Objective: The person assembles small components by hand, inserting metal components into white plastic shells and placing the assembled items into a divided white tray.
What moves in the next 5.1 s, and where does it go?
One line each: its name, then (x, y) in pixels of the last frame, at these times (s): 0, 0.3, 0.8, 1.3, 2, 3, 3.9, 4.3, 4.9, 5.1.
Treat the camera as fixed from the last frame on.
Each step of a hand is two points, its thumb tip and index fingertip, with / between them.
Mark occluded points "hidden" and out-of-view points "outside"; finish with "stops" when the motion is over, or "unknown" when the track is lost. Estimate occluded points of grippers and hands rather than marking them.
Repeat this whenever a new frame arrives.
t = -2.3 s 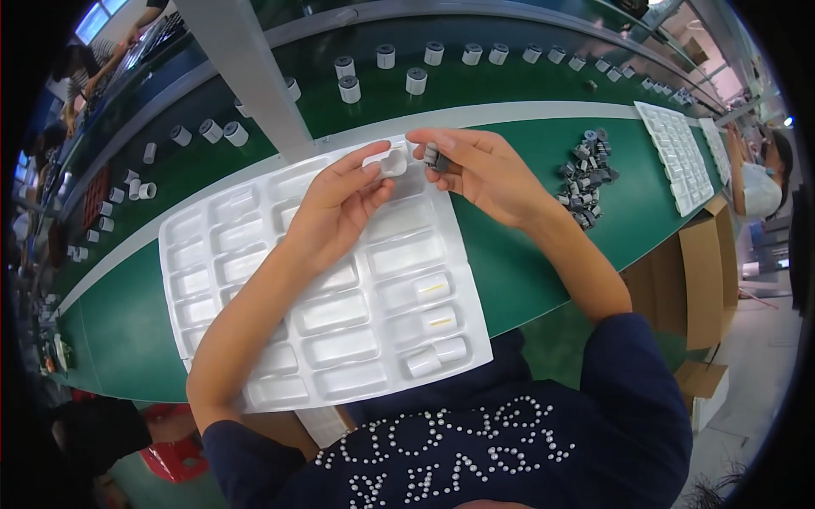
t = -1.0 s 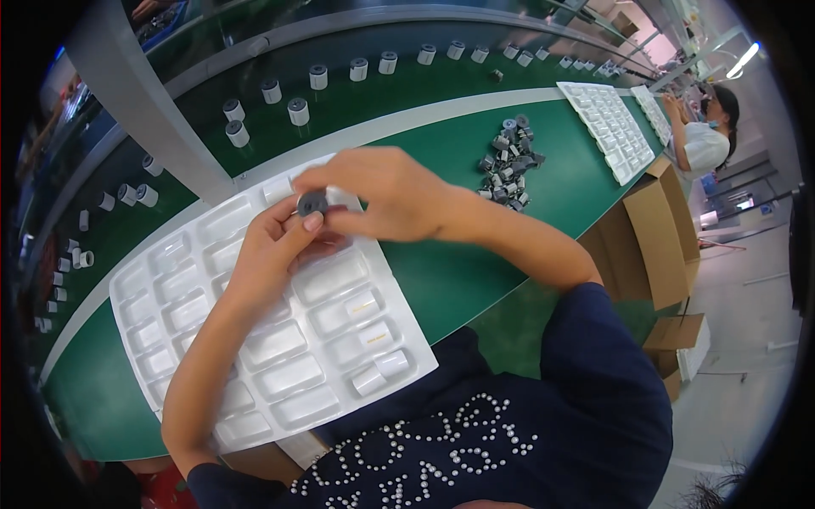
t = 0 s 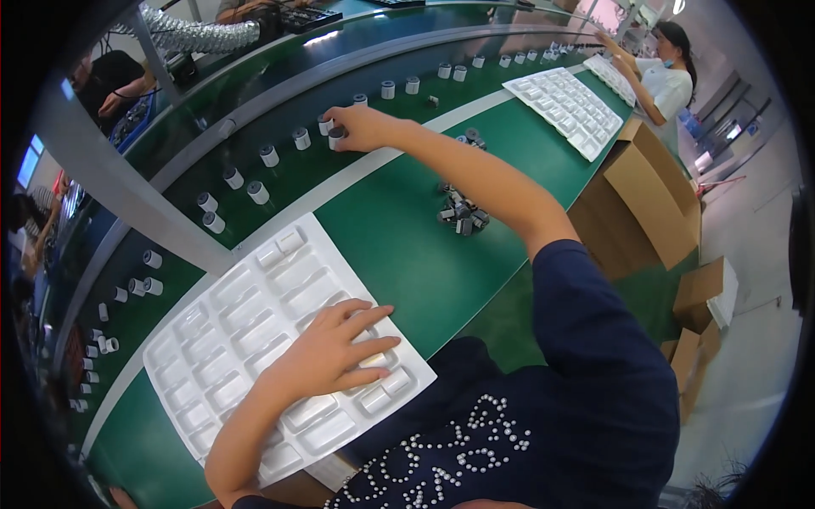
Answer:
white plastic shell: (336, 140) (276, 186) stops
gray-capped metal component: (336, 131) (272, 179) stops
white plastic shell: hidden hidden (306, 287) (283, 263) (275, 276) (358, 145) (335, 148) stops
gray-capped metal component: (432, 101) (403, 116) (355, 147) (268, 281) (258, 286) (354, 137) (333, 140) stops
white plastic shell: (270, 256) (270, 256) hidden hidden hidden hidden hidden (281, 251) (282, 249) (295, 255)
gray-capped metal component: hidden hidden hidden hidden hidden hidden (427, 224) (354, 251) (309, 248) (315, 250)
left hand: (384, 377)/(391, 343) (347, 368)/(355, 343) (291, 304)/(286, 293) (254, 278)/(267, 261) (253, 280)/(271, 269) (274, 285)/(271, 260) (281, 274)/(282, 251) (281, 270)/(285, 247) (285, 252)/(279, 234) (279, 253)/(286, 240)
right hand: (337, 148)/(330, 123) (430, 103)/(433, 85) (365, 141)/(358, 134) (294, 280)/(273, 243) (278, 291)/(263, 264) (354, 142)/(343, 119) (439, 235)/(426, 216) (368, 243)/(352, 231) (313, 249)/(308, 245) (315, 244)/(304, 241)

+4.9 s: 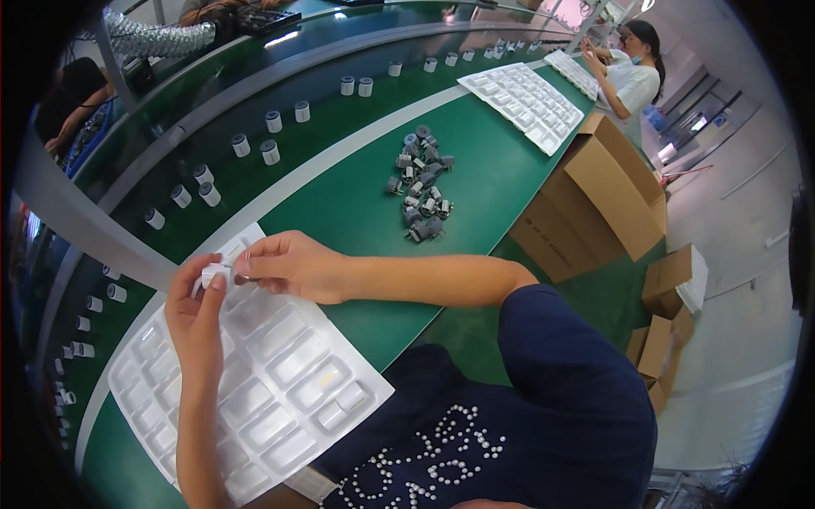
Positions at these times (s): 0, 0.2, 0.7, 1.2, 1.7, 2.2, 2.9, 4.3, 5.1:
white plastic shell: (215, 275) (231, 280) (242, 279) (241, 296) (239, 294) (237, 290) (207, 288) (288, 159) hidden
gray-capped metal component: (241, 271) (249, 273) (268, 262) (263, 261) (262, 275) (258, 270) (232, 287) (288, 149) hidden
white plastic shell: (331, 415) (331, 415) (331, 415) (331, 415) (331, 415) (331, 415) (331, 415) hidden (324, 440)
left hand: (218, 277)/(211, 259) (213, 279)/(220, 264) (208, 290)/(225, 276) (220, 304)/(231, 285) (218, 306)/(216, 283) (220, 309)/(216, 281) (216, 317)/(214, 274) (373, 436)/(360, 412) (322, 457)/(315, 436)
right hand: (245, 272)/(241, 268) (247, 267)/(237, 264) (253, 257)/(238, 260) (251, 256)/(234, 259) (249, 278)/(233, 267) (251, 294)/(237, 268) (260, 324)/(242, 283) (280, 172)/(287, 152) (404, 265)/(388, 245)

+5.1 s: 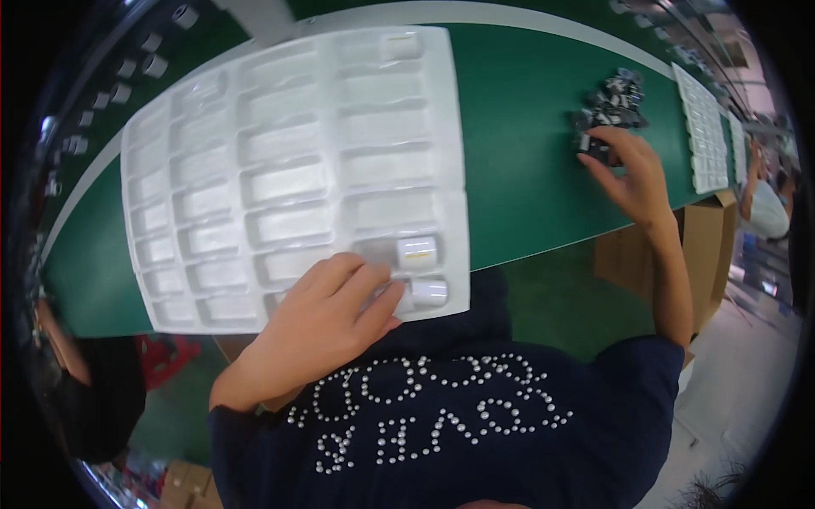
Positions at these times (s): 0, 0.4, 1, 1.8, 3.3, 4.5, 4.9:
white plastic shell: (399, 295) (370, 276) (388, 222) (410, 237) outside stops
gray-capped metal component: (599, 148) (605, 116) (442, 216) (404, 267) outside stops
white plastic shell: (418, 252) (418, 252) hidden hidden (404, 212) (401, 175) (401, 175)
gray-capped metal component: hidden hidden (570, 97) (570, 97) (573, 60) (461, 103) (462, 133)
left hand: (386, 317)/(400, 288) (356, 320)/(360, 256) (338, 250)/(324, 178) (438, 281)/(412, 189) (408, 228)/(404, 202) (379, 167)/(385, 128) (381, 177)/(377, 137)
right hand: (591, 163)/(595, 135) (634, 116)/(592, 96) (426, 245)/(427, 170) (412, 265)/(389, 238) (579, 84)/(562, 59) (459, 78)/(414, 102) (463, 166)/(454, 104)

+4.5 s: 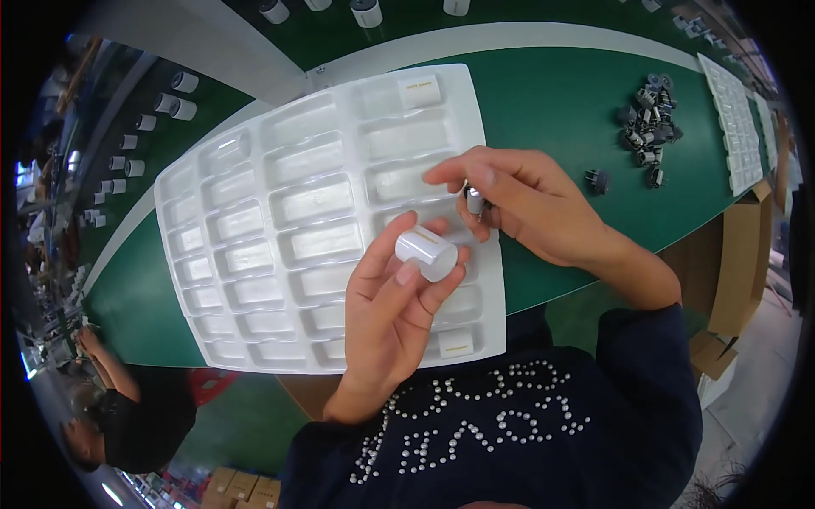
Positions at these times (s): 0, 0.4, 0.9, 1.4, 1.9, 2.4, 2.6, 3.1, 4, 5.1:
white plastic shell: (427, 252) (427, 254) (436, 272) (430, 277) (385, 353) (477, 5) (459, 15) (405, 6) stops
gray-capped metal component: (476, 200) (478, 238) (471, 290) (457, 311) (379, 375) outside (462, 2) outside stops
white plastic shell: (455, 342) (455, 342) (455, 342) (455, 342) hidden hidden hidden hidden (395, 306) (402, 273)
gray-capped metal component: (596, 181) (596, 181) (596, 181) (596, 181) (596, 181) (596, 181) (596, 181) (596, 181) (560, 210) (466, 244)
left hand: (403, 262)/(407, 211) (405, 271)/(399, 228) (429, 289)/(430, 243) (450, 328)/(431, 240) (452, 367)/(418, 290) (447, 415)/(453, 388) (425, 417)/(434, 397) (380, 392)/(385, 366) (341, 351)/(352, 289) (364, 313)/(380, 269)
right hand: (474, 167)/(432, 186) (481, 260)/(467, 211) (461, 317)/(462, 290) (448, 323)/(442, 298) (431, 358)/(419, 362) (490, 10)/outside (470, 24)/outside (541, 284)/(531, 232) (508, 240)/(500, 212) (446, 324)/(411, 290)

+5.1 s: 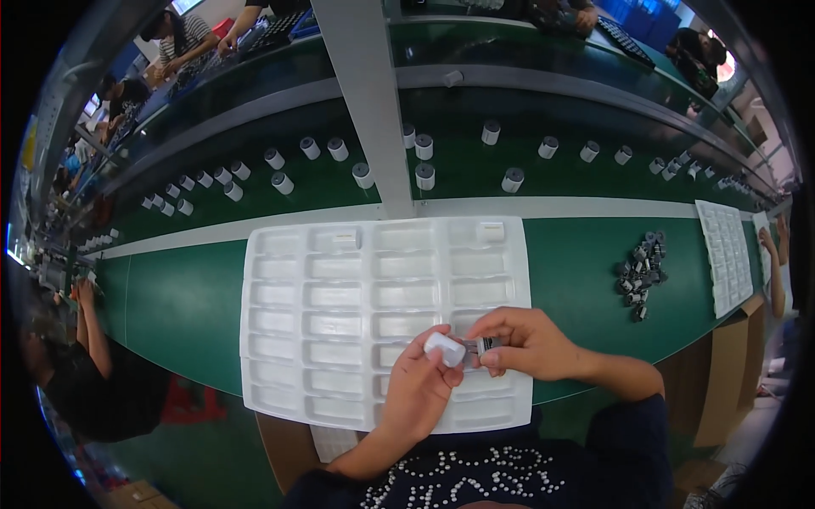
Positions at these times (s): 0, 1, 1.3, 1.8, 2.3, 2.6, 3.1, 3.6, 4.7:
white plastic shell: (444, 349) (444, 349) (443, 346) (447, 352) (454, 368) (463, 366) (513, 360) (554, 285) (547, 161)
gray-capped metal component: (488, 346) (470, 340) (480, 344) (471, 360) (480, 374) (494, 368) (529, 366) (565, 290) (550, 153)
left hand: (431, 350)/(445, 329) (449, 355)/(445, 326) (450, 353)/(443, 325) (453, 358)/(445, 328) (446, 377)/(441, 347) (450, 389)/(442, 354) (503, 422)/(495, 376) (506, 424)/(489, 379) (517, 230)/(529, 218)
right hand: (483, 360)/(466, 339) (474, 358)/(463, 318) (475, 359)/(479, 313) (464, 373)/(472, 336) (463, 382)/(465, 357) (465, 390)/(465, 368) (499, 424)/(501, 415) (542, 339)/(542, 320) (630, 282)/(627, 261)

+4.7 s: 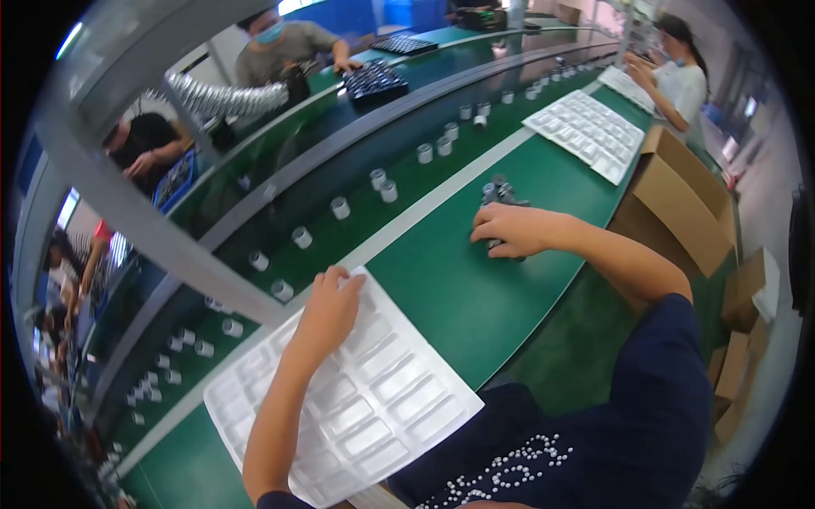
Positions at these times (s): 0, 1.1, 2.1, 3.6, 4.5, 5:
white plastic shell: hidden (337, 295) (330, 301) (318, 341) (351, 424) outside
gray-capped metal component: hidden (368, 269) (368, 267) (370, 319) (403, 402) (423, 446)
left hand: (356, 299)/(361, 282) (329, 291)/(333, 286) (328, 303)/(336, 288) (345, 316)/(358, 319) (411, 352)/(388, 342) (439, 454)/(419, 436)
right hand: (494, 257)/(480, 242) (372, 260)/(366, 266) (377, 254)/(362, 263) (382, 331)/(367, 304) (406, 360)/(399, 343) (429, 447)/(419, 443)

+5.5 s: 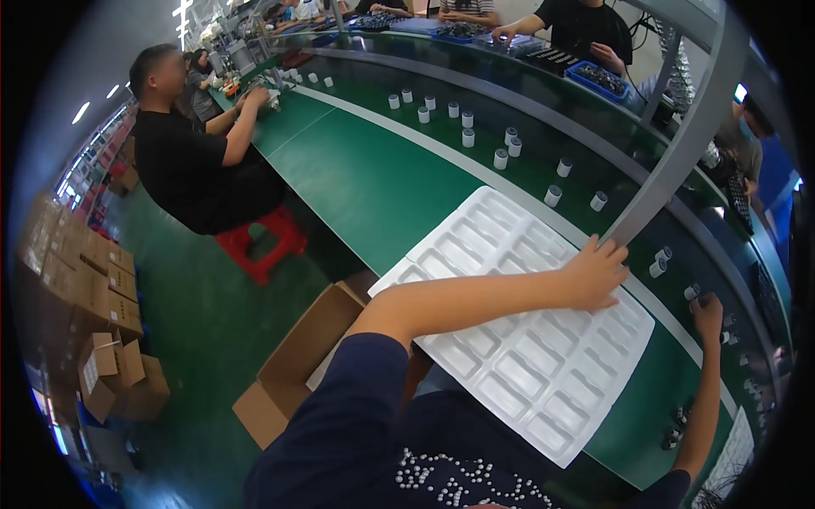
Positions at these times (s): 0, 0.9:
white plastic shell: (695, 307) (690, 274)
gray-capped metal component: (642, 339) (694, 271)
left hand: (617, 299)/(625, 266) (623, 323)/(629, 300)
right hand: (699, 300)/(705, 301) (701, 374)/(719, 349)

